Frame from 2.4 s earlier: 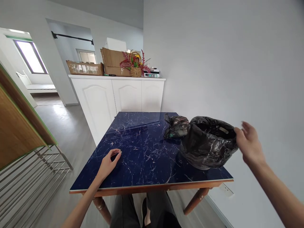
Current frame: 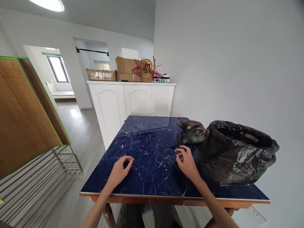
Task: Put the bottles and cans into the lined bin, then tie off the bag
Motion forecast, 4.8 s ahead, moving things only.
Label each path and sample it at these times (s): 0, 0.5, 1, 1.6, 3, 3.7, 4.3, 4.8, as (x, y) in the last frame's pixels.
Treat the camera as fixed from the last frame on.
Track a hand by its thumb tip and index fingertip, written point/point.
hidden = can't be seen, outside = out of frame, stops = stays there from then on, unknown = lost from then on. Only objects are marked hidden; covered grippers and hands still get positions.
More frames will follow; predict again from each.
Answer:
loose black plastic bag: (191, 132) (192, 133) (173, 138) (139, 148) (138, 158) (138, 156) (138, 159) (137, 158)
left hand: (133, 160)/(133, 160) (133, 161)/(133, 161) (133, 161)/(133, 161) (130, 162)/(127, 163) (128, 186)/(129, 189) (131, 183)/(133, 177) (129, 178)/(129, 179) (137, 172)/(137, 168)
right hand: (178, 156)/(175, 152) (175, 140)/(178, 137) unknown

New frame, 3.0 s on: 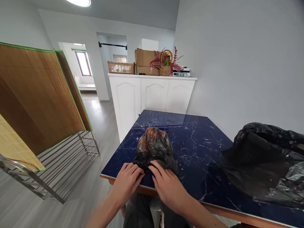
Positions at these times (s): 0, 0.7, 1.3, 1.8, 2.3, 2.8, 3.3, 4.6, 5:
loose black plastic bag: (155, 149) (156, 147) (155, 150) (155, 150) (159, 145) (169, 145) (165, 150) stops
clear bottle with teal cap: hidden (155, 160) (155, 160) (155, 160) (155, 156) (160, 150) (128, 127) (134, 126) (135, 125)
left hand: (144, 174)/(144, 177) (146, 172)/(149, 167) (144, 167)/(143, 168) (153, 163)/(152, 159) (156, 156)/(155, 150) (159, 153)/(160, 146) (114, 124)/(110, 119) (138, 120)/(131, 116) (138, 120)/(126, 109)
right hand: (156, 179)/(147, 168) (165, 166)/(163, 166) (165, 173)/(169, 178) (165, 172)/(165, 173) (171, 170)/(165, 165) (175, 170)/(168, 160) (175, 172)/(168, 162) stops

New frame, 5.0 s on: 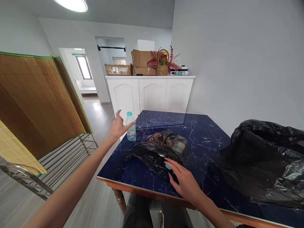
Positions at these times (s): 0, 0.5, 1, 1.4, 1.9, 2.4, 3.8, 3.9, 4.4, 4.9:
loose black plastic bag: (159, 151) (160, 146) (160, 145) (166, 145) (162, 151) (161, 151) (164, 147) (164, 147) (165, 148) (161, 151)
clear bottle with teal cap: (168, 165) (168, 165) (168, 162) (160, 156) (120, 134) (124, 132) stops
orange soda can: hidden hidden hidden hidden (162, 152) (162, 152) (167, 152) (168, 151) (152, 156) (107, 155)
left hand: (134, 122)/(121, 112) (165, 166)/(161, 160) (171, 164)/(168, 156) (150, 156)/(149, 151) (115, 122)/(111, 120) (125, 118)/(122, 117) (170, 154)/(162, 145) (170, 155)/(164, 144) (150, 167)/(145, 159) (116, 161)/(113, 155)
right hand: (171, 174)/(163, 162) (174, 173)/(170, 154) (174, 170)/(174, 151) (174, 169)/(177, 150) stops

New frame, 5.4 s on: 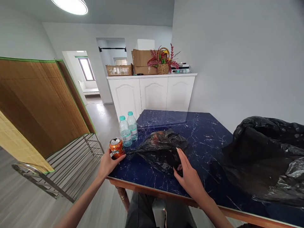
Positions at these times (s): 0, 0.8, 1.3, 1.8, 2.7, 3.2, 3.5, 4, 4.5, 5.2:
loose black plastic bag: (161, 149) (165, 148) (166, 147) (161, 149) (160, 150) (161, 150) (160, 151) (168, 160) (168, 168) (173, 166)
orange soda can: (117, 148) (122, 144) stops
orange soda can: hidden (155, 141) (156, 143) (111, 160) (109, 156) (112, 154) (113, 152) stops
left hand: (125, 154)/(116, 148) (156, 146)/(154, 140) (158, 146)/(153, 143) (104, 168)/(116, 161) (117, 160)/(108, 154) (119, 162)/(104, 150) (132, 164)/(134, 154) (140, 155)/(144, 156) (141, 162)/(150, 155) (152, 149)/(150, 137)
right hand: (175, 167)/(178, 149) (176, 166)/(178, 148) (176, 165)/(178, 147) (176, 165)/(178, 147) (176, 166)/(178, 148) (175, 166)/(178, 148) (173, 171)/(174, 151) (190, 209)/(182, 199) (173, 144)/(171, 140) (177, 129)/(177, 127)

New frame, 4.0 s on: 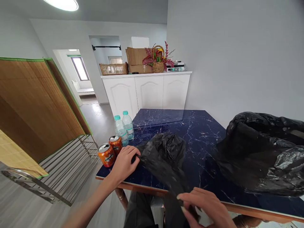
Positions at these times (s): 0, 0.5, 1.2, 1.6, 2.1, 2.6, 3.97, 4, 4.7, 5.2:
loose black plastic bag: (164, 160) (164, 167) (169, 165) (185, 147) (156, 165) (159, 174) (166, 159) (165, 159) (165, 159) (171, 159)
left hand: (136, 156)/(140, 157) (137, 162)/(146, 156) (148, 149)/(145, 137) (147, 135)/(148, 139) (150, 131)/(152, 123) (162, 158)/(165, 147) (136, 148)/(136, 139) (135, 147)/(134, 136) (154, 155)/(157, 146) (166, 159)/(166, 149)
right hand: (186, 207)/(178, 198) (169, 143)/(167, 139) (172, 128)/(172, 126) (212, 97)/(213, 89) (202, 136)/(197, 128) (182, 152)/(177, 142) (198, 164)/(193, 153) (197, 161)/(193, 152) (182, 163)/(179, 153) (182, 163)/(179, 153)

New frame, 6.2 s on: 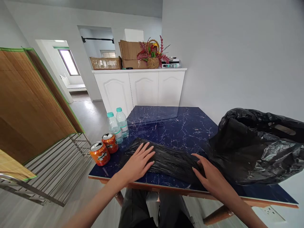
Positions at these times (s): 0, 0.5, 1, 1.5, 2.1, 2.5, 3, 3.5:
loose black plastic bag: (165, 161) (166, 167) (157, 168) (154, 167) (148, 165) (144, 162) (148, 164) (144, 161)
left hand: (153, 163)/(156, 153) (176, 182)/(181, 168) (150, 148)/(154, 139) (150, 151)/(156, 142) (133, 154)/(136, 144) (159, 198)/(163, 172) (139, 173)/(144, 176) (135, 170)/(137, 154)
right hand: (194, 166)/(192, 155) (196, 169)/(192, 170) (178, 189)/(169, 162) (172, 180)/(161, 150) (149, 153)/(143, 143) (150, 151)/(144, 145) (165, 186)/(156, 165) (149, 149)/(151, 155)

